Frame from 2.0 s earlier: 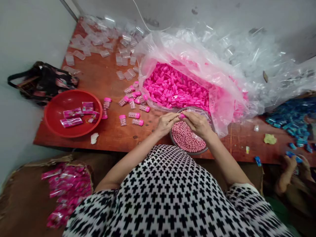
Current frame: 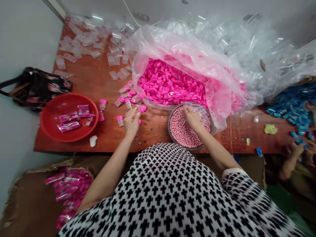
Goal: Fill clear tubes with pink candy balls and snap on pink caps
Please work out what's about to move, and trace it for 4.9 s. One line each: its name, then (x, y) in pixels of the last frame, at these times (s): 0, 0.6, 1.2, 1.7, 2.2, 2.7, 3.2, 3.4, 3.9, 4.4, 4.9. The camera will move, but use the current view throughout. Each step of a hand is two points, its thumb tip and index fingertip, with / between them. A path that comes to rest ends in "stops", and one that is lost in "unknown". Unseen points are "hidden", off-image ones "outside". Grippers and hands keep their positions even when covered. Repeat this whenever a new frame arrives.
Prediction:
clear plastic tube: (187, 109) (186, 129) (183, 124) (183, 125) (173, 114) (163, 110) (169, 114) (170, 119) (171, 123) (171, 122) (168, 118)
pink cap: hidden hidden hidden hidden hidden (173, 92) (173, 113) (175, 118) (175, 122) (175, 121) (172, 116)
left hand: (141, 112)/(139, 108) (177, 124)/(179, 122) (182, 122)/(185, 119) (182, 125)/(184, 124) (172, 115)/(174, 113) (163, 109)/(165, 107) (171, 115)/(172, 112) (173, 120)/(175, 118) (174, 125)/(176, 123) (173, 123)/(176, 121) (170, 119)/(173, 117)
right hand: (186, 113)/(184, 110) (185, 132)/(187, 133) (184, 125)/(185, 124) (183, 129)/(182, 124) (177, 99)/(176, 97) (170, 92)/(171, 90) (173, 115)/(173, 113) (175, 121)/(176, 121) (175, 126)/(177, 125) (175, 125)/(175, 123) (172, 120)/(173, 118)

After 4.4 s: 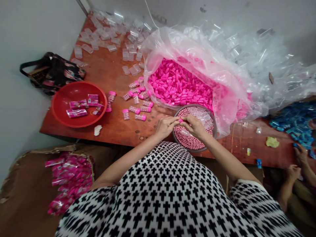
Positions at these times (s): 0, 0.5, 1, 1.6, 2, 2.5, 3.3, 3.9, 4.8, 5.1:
clear plastic tube: (176, 121) (175, 117) (173, 114) (172, 112) (178, 117) (172, 116) (167, 119) (148, 107) stops
pink cap: (181, 120) (179, 116) (177, 112) (180, 111) (183, 116) (177, 114) (171, 117) (146, 103) stops
clear plastic tube: hidden hidden hidden hidden hidden hidden hidden (199, 118) (186, 132) (186, 129)
left hand: (180, 122)/(182, 120) (177, 117)/(179, 116) (176, 113)/(177, 111) (175, 113)/(175, 108) (179, 117)/(182, 113) (174, 113)/(175, 110) (170, 115)/(172, 113) unknown
right hand: (181, 124)/(181, 122) (179, 119)/(180, 117) (178, 112)/(176, 110) (191, 111)/(187, 111) (184, 112)/(180, 116) (180, 107)/(171, 113) (172, 111)/(169, 115) (199, 119)/(200, 118) (185, 136)/(185, 131) (186, 133)/(187, 128)

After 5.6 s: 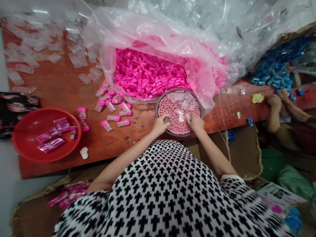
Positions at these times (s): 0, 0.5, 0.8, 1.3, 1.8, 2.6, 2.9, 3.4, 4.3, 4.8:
clear plastic tube: (167, 119) (175, 123) (171, 122) (167, 121) (167, 117) (166, 118) (168, 122) (168, 124) (169, 115) (171, 116)
clear plastic tube: (188, 117) (182, 123) (180, 123) hidden hidden hidden hidden hidden hidden hidden
clear plastic tube: (181, 117) (181, 117) (181, 117) (181, 116) (181, 117) (174, 117) hidden hidden hidden hidden
left hand: (171, 123)/(172, 118) (180, 130)/(182, 122) (178, 127)/(176, 119) (174, 125)/(171, 118) (174, 120)/(170, 110) (174, 123)/(172, 111) (166, 114)/(172, 108) (158, 109)/(169, 111) (167, 110)/(170, 104) (171, 117)/(171, 115)
right hand: (188, 119)/(192, 115) (181, 127)/(180, 123) (182, 124)/(182, 120) (181, 119)/(184, 118) (184, 119)/(182, 114) (174, 122)/(173, 109) (173, 126)/(167, 115) (165, 130)/(167, 118) unknown

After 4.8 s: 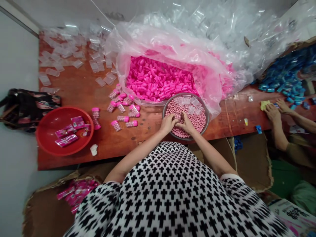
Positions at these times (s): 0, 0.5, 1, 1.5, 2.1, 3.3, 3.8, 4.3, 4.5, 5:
clear plastic tube: (177, 119) (172, 116) (173, 112) (159, 105) (148, 97) (145, 96) (150, 104) (151, 102) (147, 101) (158, 106)
pink cap: hidden hidden hidden hidden (160, 74) (153, 93) (153, 101) (155, 98) (156, 96) (163, 103)
left hand: (177, 120)/(177, 118) (177, 120)/(178, 116) (173, 113)/(174, 111) (161, 106)/(162, 105) (149, 96)/(150, 95) (144, 94)/(146, 95) (152, 105)/(154, 101) (154, 101)/(156, 98) (150, 99)/(152, 96) (160, 106)/(163, 102)
right hand: (175, 124)/(180, 111) (178, 120)/(173, 114) (180, 118)/(179, 115) (161, 76)/(158, 74) (161, 74)/(159, 74) (153, 97)/(152, 93) (155, 104)/(151, 99) (159, 101)/(155, 95) (165, 100)/(162, 93) (162, 99)/(159, 104)

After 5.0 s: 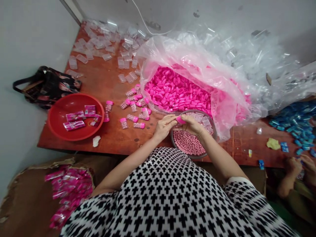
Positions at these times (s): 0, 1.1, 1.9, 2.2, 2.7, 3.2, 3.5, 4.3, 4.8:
clear plastic tube: hidden (185, 132) (181, 121) (177, 116) (170, 112) (173, 106) (173, 111) (175, 121) (172, 116)
pink cap: hidden hidden hidden hidden (181, 86) (184, 91) (178, 108) (181, 122) (176, 112)
left hand: (177, 122)/(179, 118) (177, 128)/(178, 123) (182, 123)/(182, 120) (177, 117)/(178, 116) (171, 112)/(172, 110) (172, 107)/(173, 105) (175, 113)/(176, 110) (179, 124)/(179, 124) (175, 117)/(175, 115)
right hand: (181, 117)/(176, 120) (185, 131)/(187, 132) (189, 127)/(189, 126) (191, 97)/(189, 97) (183, 88)/(181, 89) (182, 92)/(182, 91) (178, 111)/(178, 109) (178, 127)/(170, 115) (172, 124)/(176, 106)

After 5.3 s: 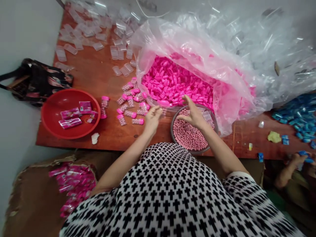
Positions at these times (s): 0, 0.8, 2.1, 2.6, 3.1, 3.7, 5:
clear plastic tube: hidden (192, 126) (175, 110) (184, 106) (180, 114) (178, 117) (140, 99)
pink cap: hidden hidden (207, 90) (193, 102) (186, 112) (183, 117) (145, 96)
left hand: (162, 108)/(161, 107) (190, 129)/(191, 127) (181, 112)/(181, 110) (187, 107)/(187, 105) (182, 115)/(184, 111) (181, 119)/(182, 115) (144, 108)/(141, 99)
right hand: (178, 116)/(182, 97) (193, 127)/(194, 123) (205, 91)/(208, 88) (193, 105)/(193, 100) (186, 115)/(183, 110) (184, 121)/(182, 113) (193, 120)/(193, 119)

